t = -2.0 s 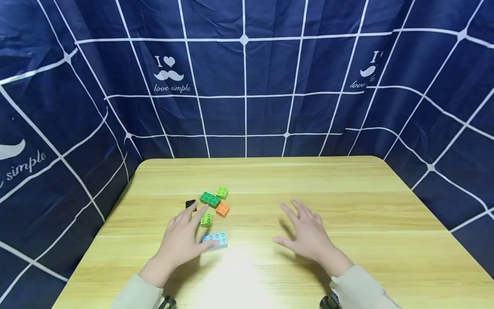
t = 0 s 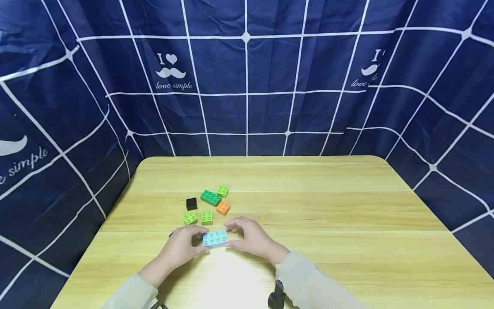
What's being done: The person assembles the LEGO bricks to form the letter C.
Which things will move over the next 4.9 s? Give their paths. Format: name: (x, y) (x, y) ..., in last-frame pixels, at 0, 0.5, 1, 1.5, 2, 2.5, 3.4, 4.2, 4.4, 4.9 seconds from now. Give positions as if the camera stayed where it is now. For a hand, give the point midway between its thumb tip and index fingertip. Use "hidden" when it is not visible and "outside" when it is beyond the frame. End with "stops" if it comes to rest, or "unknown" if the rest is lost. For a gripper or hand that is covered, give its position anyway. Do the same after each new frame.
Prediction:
light blue 2x4 brick: (215, 239) (216, 239) (232, 237) (252, 234) (260, 236) stops
left hand: (215, 244) (217, 245) (232, 240) (253, 239) (261, 240) (260, 238) (209, 232) (187, 237) stops
right hand: (231, 237) (229, 241) (244, 239) (265, 238) (273, 239) stops

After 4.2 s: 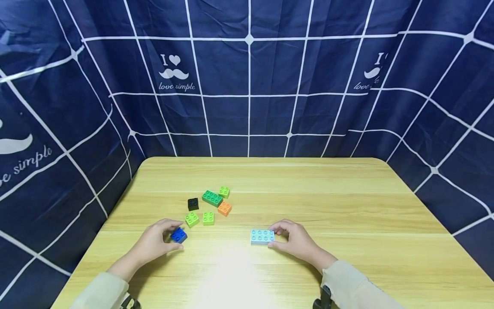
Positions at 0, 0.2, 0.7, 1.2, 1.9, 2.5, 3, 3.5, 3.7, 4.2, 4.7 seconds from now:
dark blue 2x2 brick: (179, 236) (178, 235) (181, 235) (199, 232) (241, 231) (265, 231) (274, 232) stops
left hand: (189, 236) (187, 236) (187, 238) (207, 236) (249, 235) (273, 235) (283, 237) stops

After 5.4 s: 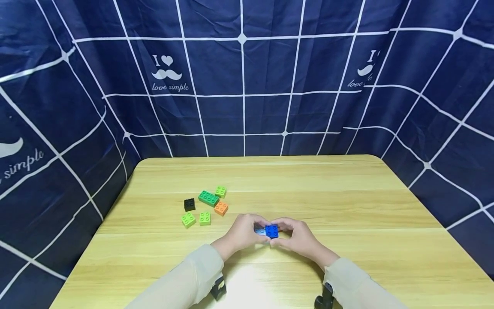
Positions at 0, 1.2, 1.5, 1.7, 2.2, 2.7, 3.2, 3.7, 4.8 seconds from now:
lime green 2x2 brick: (188, 220) (188, 220) (188, 220) (188, 220) (188, 220) (189, 220) (202, 216) (226, 224) (247, 231)
left hand: (278, 234) (236, 224) (214, 220) (204, 218) (193, 220) (194, 222) (207, 219) (233, 227) (255, 235)

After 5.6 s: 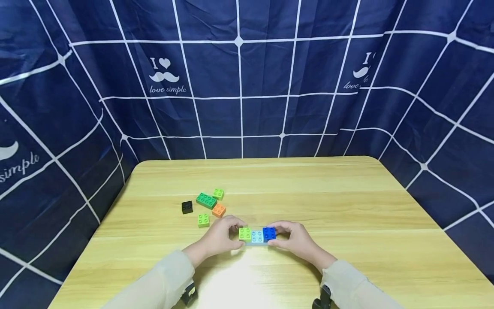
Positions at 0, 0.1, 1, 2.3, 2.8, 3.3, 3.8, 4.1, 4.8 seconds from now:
lime green 2x2 brick: (203, 221) (203, 221) (203, 221) (219, 217) (240, 220) (260, 225) (266, 228) stops
left hand: (252, 238) (250, 235) (208, 220) (225, 219) (246, 222) (266, 228) (273, 232) (275, 235) (275, 236)

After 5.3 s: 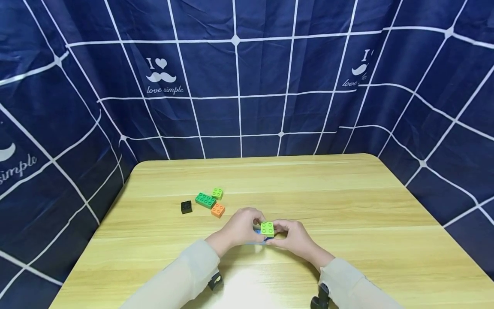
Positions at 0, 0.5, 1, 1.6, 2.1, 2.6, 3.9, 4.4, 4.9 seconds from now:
orange 2x2 brick: (218, 209) (218, 209) (218, 209) (218, 209) (218, 209) (218, 209) (218, 214) (221, 216) (237, 214)
left hand: (273, 234) (272, 235) (274, 234) (272, 236) (273, 235) (269, 231) (225, 216) (229, 218) (246, 217)

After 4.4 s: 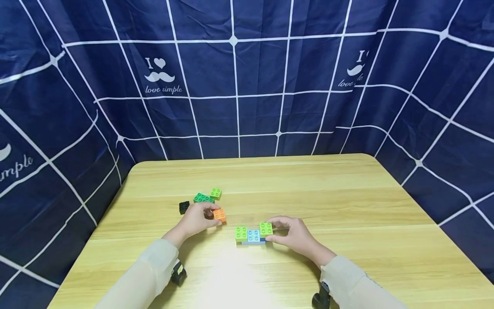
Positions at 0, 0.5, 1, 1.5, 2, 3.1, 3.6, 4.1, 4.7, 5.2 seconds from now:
orange 2x2 brick: (219, 215) (235, 214) (258, 219) (265, 222) stops
left hand: (227, 218) (245, 217) (268, 223) (274, 226) (275, 227) (273, 229) (266, 225) (222, 213) (194, 205) (189, 209)

